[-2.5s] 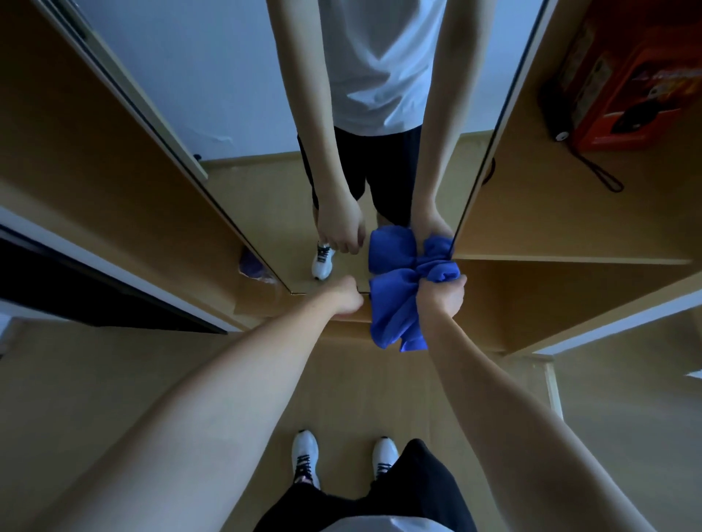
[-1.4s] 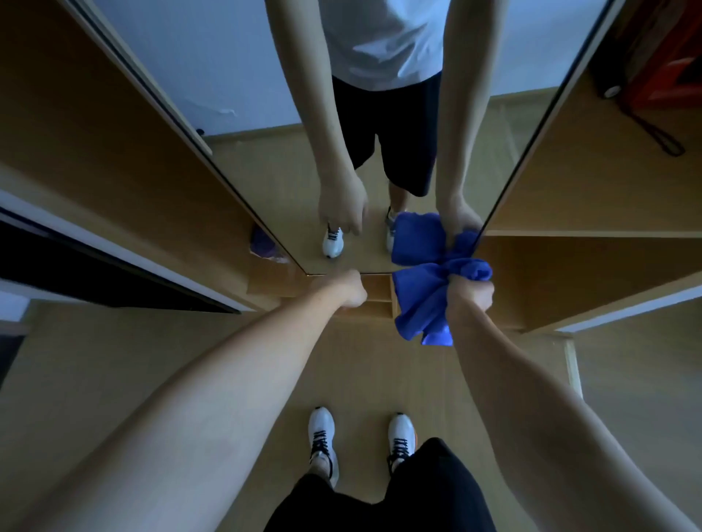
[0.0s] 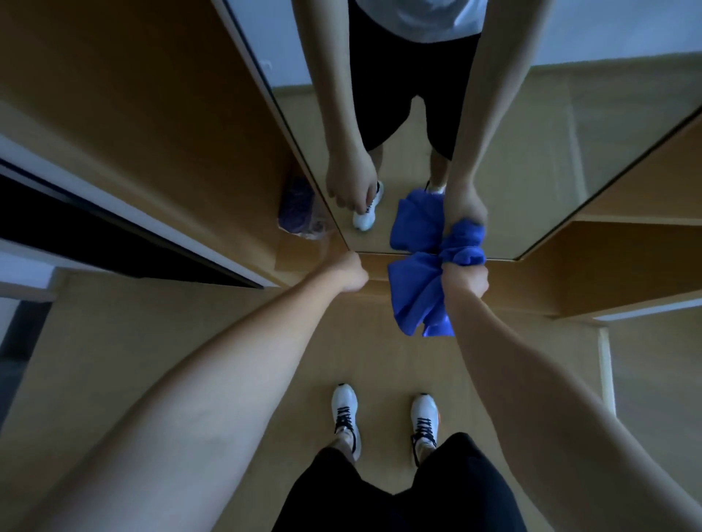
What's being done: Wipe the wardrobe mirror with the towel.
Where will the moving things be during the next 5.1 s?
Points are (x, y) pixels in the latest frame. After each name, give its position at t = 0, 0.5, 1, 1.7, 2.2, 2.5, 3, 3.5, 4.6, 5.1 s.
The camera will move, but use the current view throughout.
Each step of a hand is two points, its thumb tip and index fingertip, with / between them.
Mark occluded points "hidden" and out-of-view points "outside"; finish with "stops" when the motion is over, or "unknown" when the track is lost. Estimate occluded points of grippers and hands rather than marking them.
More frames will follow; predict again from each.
blue towel: (423, 287) (376, 270) (339, 267) (330, 267) (323, 261) (316, 274) (323, 281) (330, 279) (412, 289) (412, 286)
framed wardrobe mirror: (450, 110) (450, 110) (450, 110) (450, 110) (442, 80) (448, 91) (449, 113) (432, 125) (447, 127) (456, 124)
left hand: (359, 275)/(350, 277) (336, 260)/(335, 261) (315, 259)/(316, 260) (312, 188)/(325, 181) (337, 202)/(342, 200) (337, 213)/(338, 206) (341, 213)/(343, 205) (338, 210)/(343, 210) (334, 237)/(332, 235) (331, 237)/(330, 228)
right hand: (447, 261)/(456, 268) (398, 243)/(406, 247) (358, 242)/(370, 241) (353, 243)/(362, 241) (348, 233)/(358, 236) (337, 243)/(349, 245) (348, 252)/(353, 256) (349, 250)/(360, 251) (434, 261)/(442, 266) (431, 258)/(441, 263)

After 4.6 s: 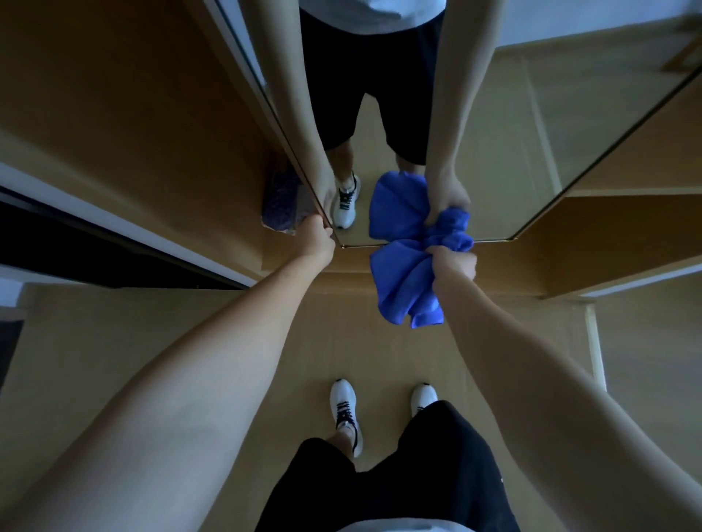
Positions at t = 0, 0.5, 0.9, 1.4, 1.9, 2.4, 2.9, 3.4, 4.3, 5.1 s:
blue towel: (409, 279) (410, 275) (411, 274) (450, 279) (352, 272) (280, 218) (181, 32) hidden hidden hidden
framed wardrobe mirror: (444, 104) (455, 100) (464, 95) (456, 77) outside outside hidden hidden hidden hidden
left hand: (326, 230)/(324, 228) (323, 230)/(321, 221) (329, 231)/(326, 216) (329, 234)/(325, 216) (308, 215)/(321, 211) (253, 117)/(278, 91) outside unknown
right hand: (430, 248)/(438, 253) (426, 245)/(437, 250) (434, 245)/(448, 252) (473, 244)/(481, 250) (376, 231)/(390, 239) (303, 159)/(326, 169) outside unknown

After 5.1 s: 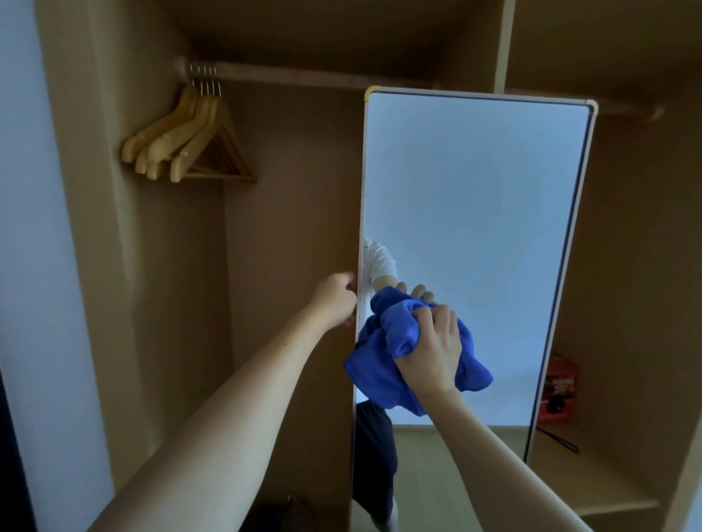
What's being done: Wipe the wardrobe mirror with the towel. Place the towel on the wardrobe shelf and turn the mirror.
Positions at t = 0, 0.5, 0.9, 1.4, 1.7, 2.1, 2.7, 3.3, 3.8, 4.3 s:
blue towel: (395, 352) (437, 352) (417, 339) (400, 412) (402, 428) (406, 450) outside outside outside (668, 478)
framed wardrobe mirror: (456, 318) (458, 334) (462, 337) (460, 333) (460, 330) (459, 326) (448, 329) stops
left hand: (342, 295)/(360, 281) (347, 337)/(351, 333) (358, 338)/(364, 330) (342, 348)/(361, 342) (340, 344)/(353, 335) (341, 342)/(351, 331) (337, 420)/(348, 429) outside outside (572, 527)/outside
right hand: (403, 330)/(417, 323) (430, 296)/(445, 291) (391, 296)/(391, 286) (383, 386)/(383, 381) (386, 415)/(383, 403) (380, 436)/(381, 427) (391, 531)/(401, 511) outside/(468, 531) outside (588, 478)/(585, 460)

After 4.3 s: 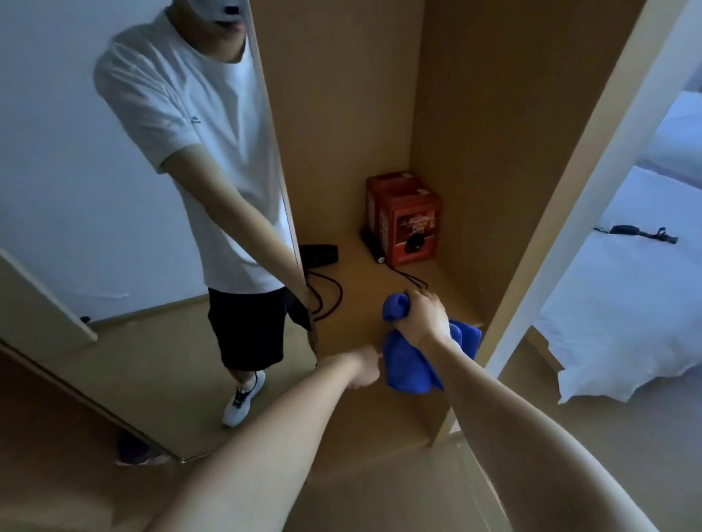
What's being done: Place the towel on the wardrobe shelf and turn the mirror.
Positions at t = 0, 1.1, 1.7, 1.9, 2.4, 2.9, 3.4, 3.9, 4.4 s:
blue towel: (415, 349) (431, 292) (413, 344) stops
framed wardrobe mirror: (154, 214) (154, 214) (154, 214) (154, 214) (104, 177) (117, 186) (98, 206) (52, 241) outside
left hand: (369, 372)/(374, 380) (379, 310)/(379, 316) (347, 328)/(348, 332) (300, 334)/(305, 344) (189, 282)/(204, 292) (156, 277)/(174, 288) (129, 309)/(156, 313) (81, 376)/(119, 355) (9, 409)/(44, 385)
right hand: (399, 323)/(403, 305) (395, 301)/(392, 275) (407, 300)/(389, 283) (388, 299)/(372, 286) (307, 246)/(307, 218) (304, 210)/(296, 210) (291, 244)/(285, 242) (242, 299)/(244, 288) (121, 357)/(142, 343)

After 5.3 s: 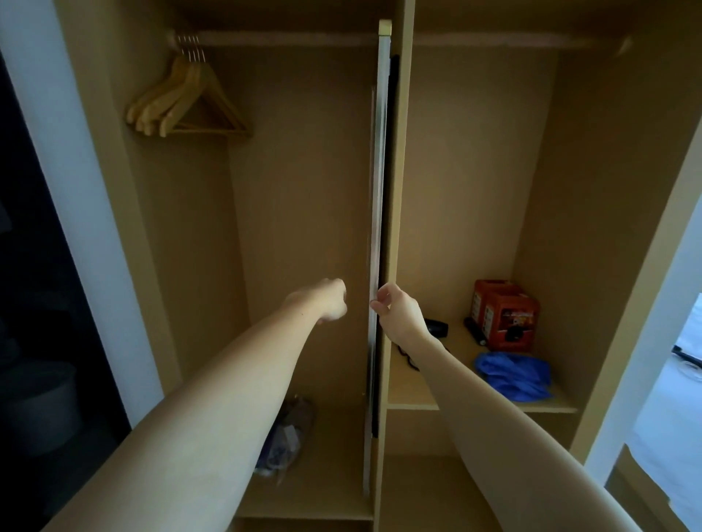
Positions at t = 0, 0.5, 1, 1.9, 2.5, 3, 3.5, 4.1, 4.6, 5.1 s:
blue towel: (514, 375) (514, 375) (514, 375) (514, 375) (514, 375) (514, 375) (514, 375) (535, 353) (526, 367) (500, 372)
framed wardrobe mirror: (375, 269) (376, 258) stops
left hand: (336, 307)/(338, 301) (347, 289)/(349, 282) (346, 282)/(349, 275) (353, 281)/(355, 275) (356, 294)/(360, 300) (409, 329)/(414, 340) (460, 336)/(461, 344) (467, 352)/(472, 354) (468, 351)/(473, 354) (454, 346)/(456, 353)
right hand: (377, 300)/(378, 299) (377, 288)/(378, 289) (381, 278)/(381, 283) (380, 274)/(384, 284) (400, 310)/(394, 314) (459, 351)/(451, 351) (499, 361)/(490, 361) (496, 370)/(498, 351) (500, 372)/(494, 363) (483, 357)/(489, 357)

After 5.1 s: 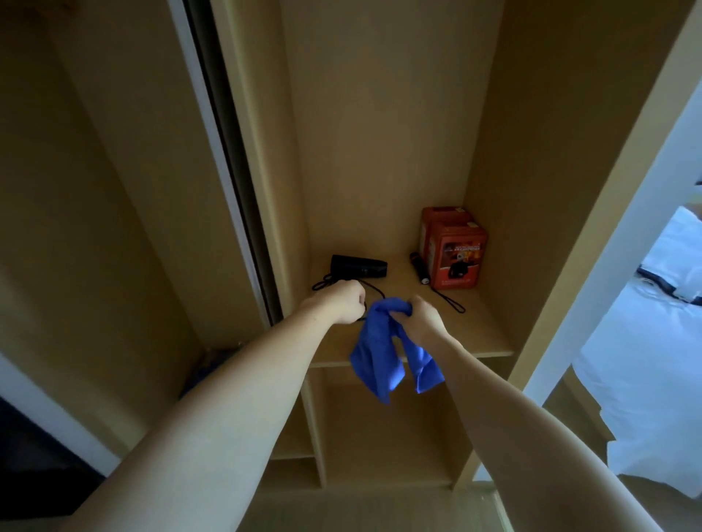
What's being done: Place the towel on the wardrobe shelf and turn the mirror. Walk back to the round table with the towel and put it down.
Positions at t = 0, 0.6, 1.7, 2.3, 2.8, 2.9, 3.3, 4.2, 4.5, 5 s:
blue towel: (389, 348) (354, 399) (322, 417) (361, 452) (344, 419) (328, 416) (366, 419) (330, 404) (311, 448) outside
left hand: (356, 304)/(358, 314) (278, 334)/(280, 347) (246, 334)/(252, 345) (261, 343)/(268, 355) (266, 341)/(271, 356) (264, 341)/(269, 354) (265, 343)/(269, 357) (242, 366)/(248, 380) (202, 378)/(208, 394) (201, 438)/(202, 455)
right hand: (397, 311)/(405, 311) (376, 349)/(364, 343) (331, 373)/(297, 380) (342, 428)/(347, 388) (342, 365)/(341, 362) (326, 382)/(336, 370) (359, 388)/(359, 376) (331, 363)/(348, 369) (304, 456)/(303, 452) (263, 467)/(280, 487)

